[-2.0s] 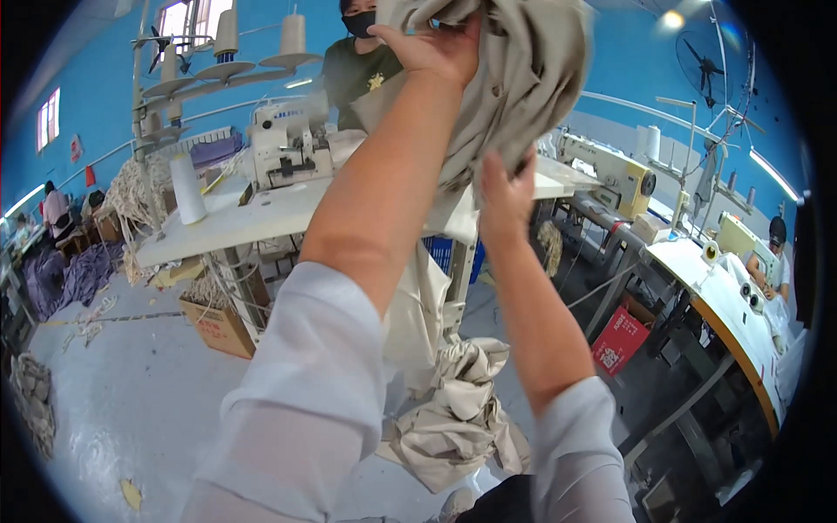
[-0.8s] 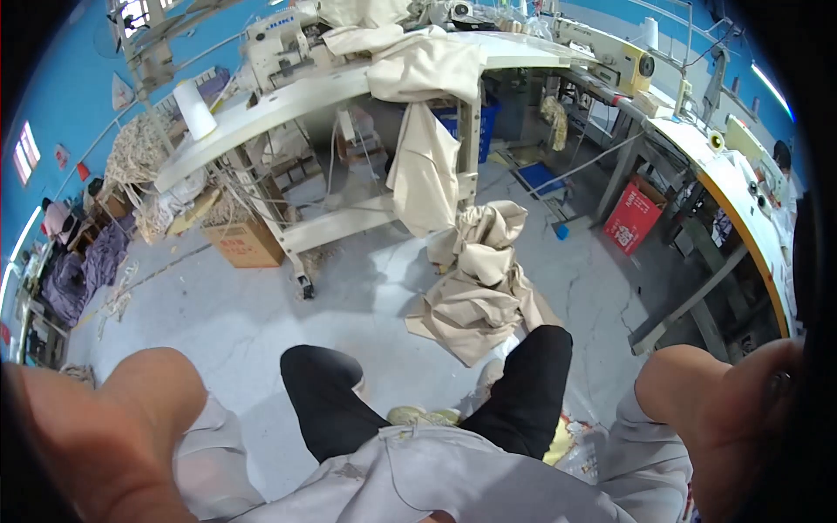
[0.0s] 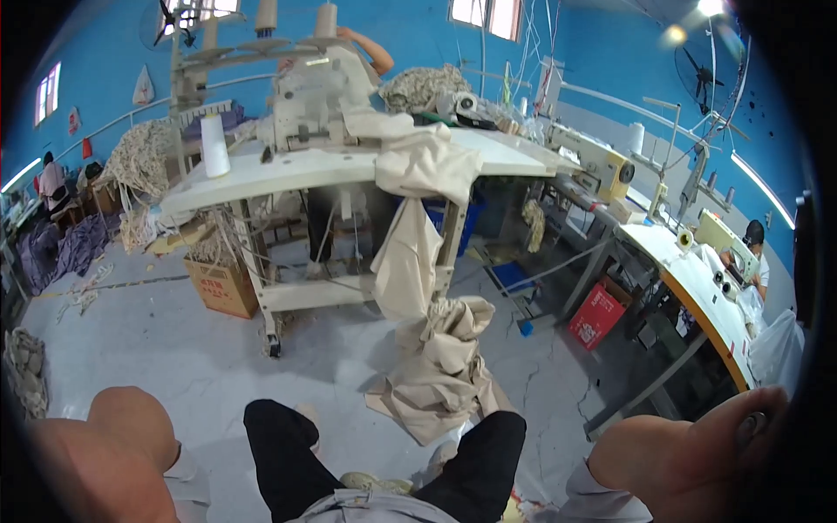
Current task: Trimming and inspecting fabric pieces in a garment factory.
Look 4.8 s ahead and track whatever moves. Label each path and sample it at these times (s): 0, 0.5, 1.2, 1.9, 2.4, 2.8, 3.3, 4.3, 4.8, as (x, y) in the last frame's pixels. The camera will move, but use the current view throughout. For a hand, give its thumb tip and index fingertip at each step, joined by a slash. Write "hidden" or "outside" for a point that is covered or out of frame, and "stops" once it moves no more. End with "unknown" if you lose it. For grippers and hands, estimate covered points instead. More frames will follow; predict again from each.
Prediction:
black thread snips: (751, 426) (738, 412) (618, 396) (491, 394) (451, 326) (450, 317) (576, 239) hidden hidden
chain of stitched beige fabric pieces: (438, 371) (438, 371) (438, 371) (438, 371) (438, 371) (424, 365) (485, 335) (640, 395) (652, 388)
left hand: (147, 499)/(75, 463) (145, 479)/(86, 441) (160, 472)/(103, 426) (320, 402)/(323, 381) (335, 409)/(337, 392) (333, 405)/(335, 387) (335, 402)/(337, 386) (493, 413)/(505, 383) (563, 437)/(566, 422)
right hand: outside/(705, 509) (657, 520)/(707, 456) (583, 418)/(616, 349) (474, 391)/(473, 391) (443, 326)/(448, 327) (440, 312)/(443, 316) (563, 233)/(566, 233) (771, 205)/(753, 201) unknown

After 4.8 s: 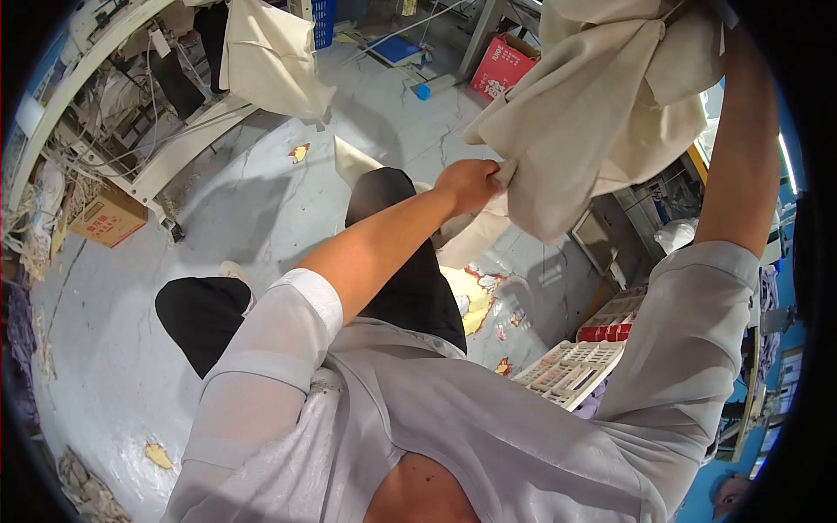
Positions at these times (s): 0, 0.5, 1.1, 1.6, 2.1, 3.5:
black thread snips: hidden (714, 68) (688, 61) (675, 63) (661, 61) (622, 29)
chain of stitched beige fabric pieces: (588, 124) (510, 86) (488, 100) (484, 102) (460, 104) (384, 106)
left hand: (493, 189)/(489, 170) (370, 18)/(376, 18) outside outside outside (224, 41)/(231, 39)

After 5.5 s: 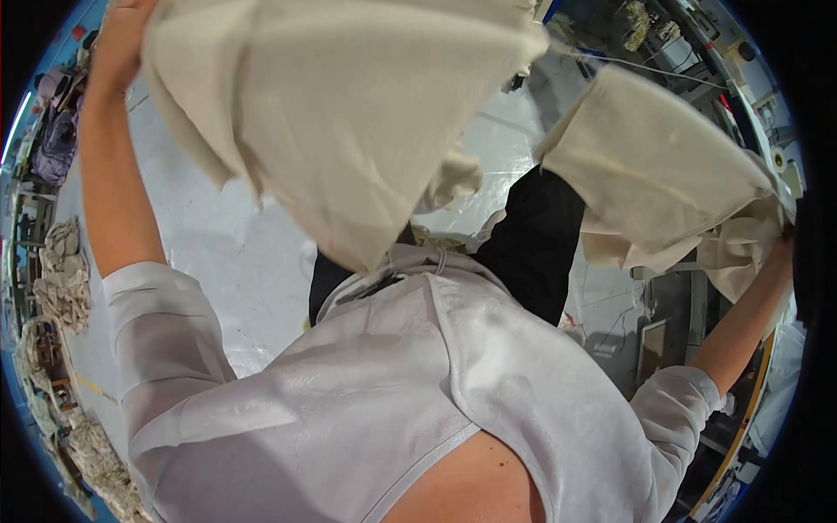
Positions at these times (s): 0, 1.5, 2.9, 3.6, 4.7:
black thread snips: hidden (691, 146) (423, 135) (411, 174) (419, 150)
chain of stitched beige fabric pieces: (471, 131) (579, 126) (398, 128) (429, 124) (418, 120)
single seamed beige fabric cover: hidden hidden (316, 159) (349, 115) (342, 140)
left hand: outside (568, 20)/(562, 17) (294, 134)/(290, 131) (371, 138)/(375, 150) (296, 103)/(301, 111)

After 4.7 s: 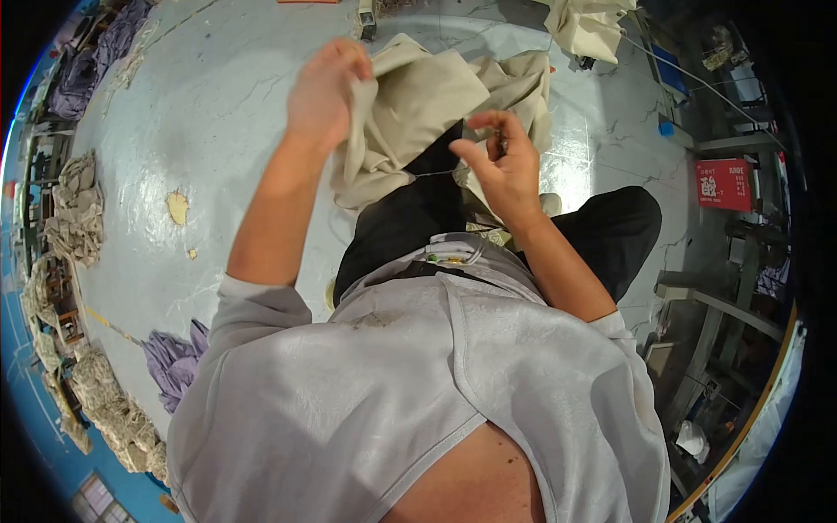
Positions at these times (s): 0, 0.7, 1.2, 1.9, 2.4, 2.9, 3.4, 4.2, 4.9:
black thread snips: (498, 141) (491, 152) (476, 206) (445, 168) (445, 165) (442, 163) (476, 100) hidden (552, 179)
chain of stitched beige fabric pieces: (504, 105) (518, 121) (515, 130) stops
single seamed beige fabric cover: (405, 111) (410, 145) (388, 114) (384, 96) (376, 92) (382, 93) (359, 111) outside (508, 24)
left hand: (349, 56)/(355, 67) (410, 95)/(418, 59) (430, 140)/(426, 132) (413, 152)/(408, 148) (395, 129)/(392, 130) (403, 138)/(398, 140) (351, 87)/(357, 93) outside unknown
right hand: (459, 139)/(474, 129) (464, 160)/(472, 159) (493, 181)/(460, 199) (450, 156)/(433, 182) (454, 155)/(438, 183) (445, 156)/(437, 186) (430, 110)/(447, 91) unknown

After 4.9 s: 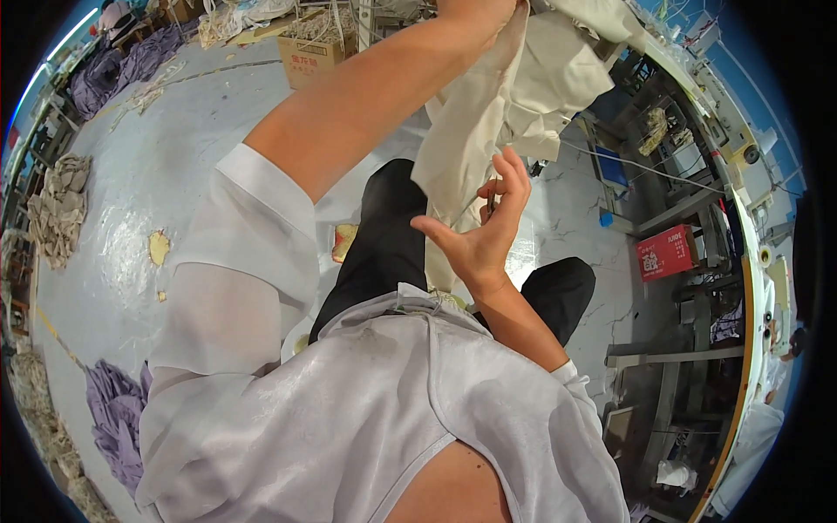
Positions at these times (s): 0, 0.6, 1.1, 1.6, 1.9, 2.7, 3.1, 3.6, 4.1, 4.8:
black thread snips: (490, 203) (655, 62) (668, 74) (694, 96) (663, 157) (678, 78) (709, 98) (695, 75) (454, 226) (549, 149)
single seamed beige fabric cover: (471, 124) (540, 161) (560, 135) (588, 158) (535, 162) (555, 139) (546, 118) (431, 165) (379, 224) (397, 195)
left hand: outside (474, 81)/(464, 34) (525, 141)/(524, 131) (533, 142)/(534, 135) (532, 40)/(528, 45) (471, 89)/(459, 83) outside outside (337, 162)/(342, 159) (287, 121)/(296, 107)
right hand: (419, 218)/(496, 159) (622, 47)/(621, 51) (643, 55)/(634, 51) (673, 75)/(667, 73) (645, 151)/(646, 152) (659, 59)/(656, 62) (690, 95)/(688, 93) (664, 64)/(658, 72) (425, 256)/(448, 205) (529, 145)/(533, 139)

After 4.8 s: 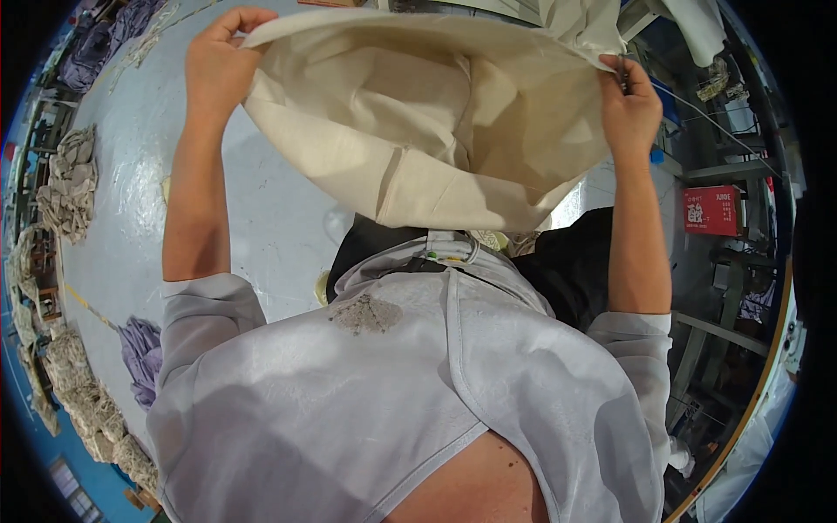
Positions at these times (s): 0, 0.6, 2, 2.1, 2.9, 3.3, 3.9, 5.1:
black thread snips: (624, 77) (700, 88) (493, 236) (490, 236) (561, 181) (551, 172) (539, 161) (638, 174)
chain of stitched beige fabric pieces: (533, 121) (533, 121) (533, 121) (533, 121) (533, 121) (501, 137) (521, 120) (608, 176)
single seamed beige fabric cover: (425, 118) (459, 101) (409, 158) (409, 158) (436, 152) (430, 136) (429, 136) (420, 136)
left hand: (265, 40)/(275, 19) outside (260, 222)/(268, 211) (268, 227)/(276, 217) (429, 175)/(437, 141) (419, 170)/(423, 141) (420, 168)/(424, 142) (429, 174)/(428, 153)
right hand: (600, 67)/(604, 60) (678, 67)/(681, 55) (508, 231)/(495, 218) (503, 233)/(491, 221) (540, 177)/(549, 176) (475, 211)/(494, 206) (529, 155)/(530, 153) (631, 159)/(633, 160)

